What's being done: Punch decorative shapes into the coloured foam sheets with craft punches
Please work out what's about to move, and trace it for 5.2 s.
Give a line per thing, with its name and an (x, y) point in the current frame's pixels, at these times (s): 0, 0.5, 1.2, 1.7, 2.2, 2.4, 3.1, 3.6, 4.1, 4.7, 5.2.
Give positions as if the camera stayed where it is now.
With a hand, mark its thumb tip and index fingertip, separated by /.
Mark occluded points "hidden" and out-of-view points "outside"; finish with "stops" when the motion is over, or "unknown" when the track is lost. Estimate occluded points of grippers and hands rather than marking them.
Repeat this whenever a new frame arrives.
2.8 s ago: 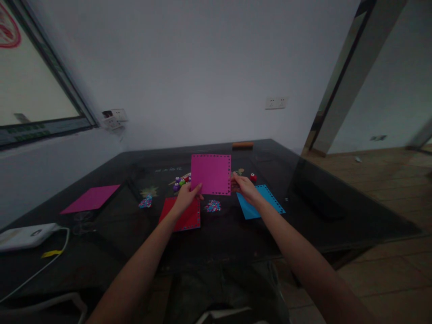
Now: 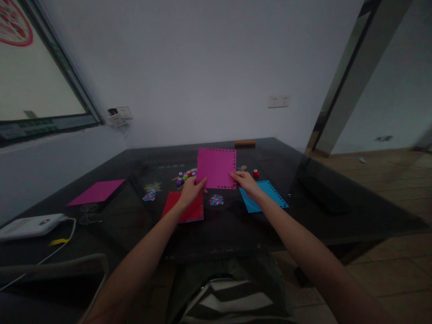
pink foam sheet with punched edges: (217, 168) (216, 167) (214, 166) (217, 168) (220, 171) (221, 171) (228, 163) stops
small green craft punch: hidden hidden hidden hidden hidden hidden hidden hidden hidden (191, 176) (210, 185)
left hand: (206, 179)/(205, 187) (206, 178)/(204, 186) (204, 177)/(203, 183) (206, 178)/(204, 186) (210, 181)/(207, 189) (209, 180)/(208, 188) (194, 183)/(197, 177) (195, 185)/(198, 180) (194, 185)/(196, 182) (197, 177)/(194, 177) (215, 185)/(215, 183)
right hand: (229, 174)/(230, 181) (232, 169)/(230, 178) (231, 172)/(232, 177) (226, 179)/(226, 177) (225, 182)/(227, 182) (226, 182)/(228, 181) (231, 175)/(233, 176) stops

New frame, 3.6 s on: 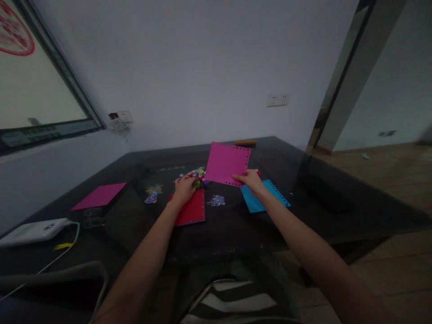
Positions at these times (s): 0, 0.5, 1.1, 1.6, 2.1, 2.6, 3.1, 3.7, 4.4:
small green craft punch: hidden hidden (192, 178) (211, 186) (214, 183) stops
left hand: (196, 186)/(199, 181) (195, 186)/(197, 183) (198, 178)/(195, 178) (216, 186)/(216, 184) (214, 184)/(215, 181) (217, 186)/(214, 182) (217, 186)/(214, 183) (216, 184)/(215, 184) (218, 184)/(216, 186)

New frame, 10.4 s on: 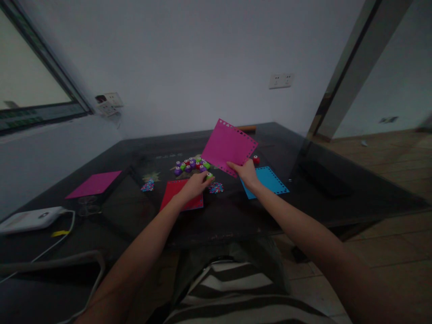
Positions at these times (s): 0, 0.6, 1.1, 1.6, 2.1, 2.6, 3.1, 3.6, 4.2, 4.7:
pink foam sheet with punched edges: (229, 148) (229, 148) (228, 150) (248, 136) (281, 137) (281, 142) (281, 141) (271, 153) (263, 174) (262, 180)
small green craft punch: (210, 177) (210, 177) (211, 178) (211, 174) (231, 166) (247, 160) stops
left hand: (214, 178)/(210, 182) (214, 180)/(210, 181) (216, 181)/(210, 183) (215, 176)/(214, 178) (235, 169)/(236, 165) (248, 162)/(246, 161) (248, 159)/(247, 155) (247, 194)/(250, 187) (242, 192)/(245, 188) (242, 192)/(248, 185)
right hand: (227, 162)/(230, 156) (228, 160)/(230, 155) (232, 156)/(232, 154) (256, 141)/(253, 138) (286, 141)/(290, 140) (289, 145)/(290, 145) (290, 145)/(290, 145) (281, 153)/(281, 151) (272, 174)/(269, 167) (269, 179)/(266, 170)

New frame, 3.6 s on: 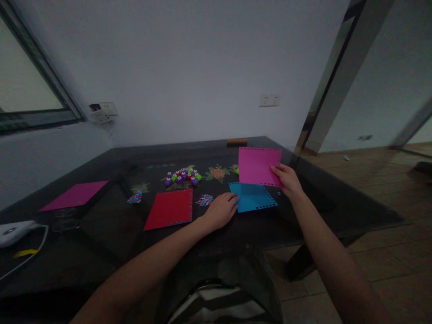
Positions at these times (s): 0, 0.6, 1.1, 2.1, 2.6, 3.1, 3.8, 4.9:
pink foam sheet with punched edges: (260, 167) (253, 187) (252, 193) (251, 194) stops
right hand: (269, 167)/(269, 166) (261, 188)/(259, 180) (259, 192)/(256, 183) (258, 194)/(255, 185) (258, 194)/(256, 186) (258, 194)/(254, 186) (263, 189)/(263, 179) (263, 191)/(262, 184)

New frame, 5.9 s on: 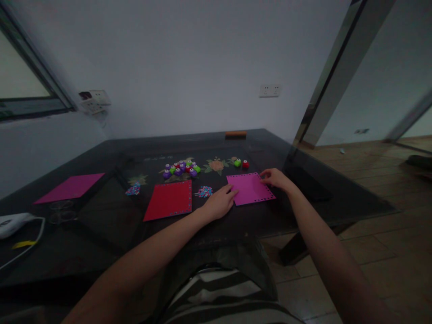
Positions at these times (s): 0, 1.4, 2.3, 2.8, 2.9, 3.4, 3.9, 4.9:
red foam sheet with punched edges: (170, 200) (170, 200) (170, 200) (169, 199) (169, 199) (169, 197) (172, 186) (177, 178)
left hand: (233, 199)/(238, 191) (169, 191)/(169, 181) (169, 195)/(169, 184) (164, 184)/(166, 183) (165, 183)/(165, 182) (163, 194)/(159, 195) (163, 180)/(164, 183) (176, 195)/(172, 197)
right hand: (261, 182)/(260, 178) (180, 185)/(185, 181) (182, 191)/(187, 184) (182, 191)/(187, 183) (183, 190)/(186, 181) (183, 191)/(186, 181) (184, 169)/(186, 170) (189, 159)/(193, 163)

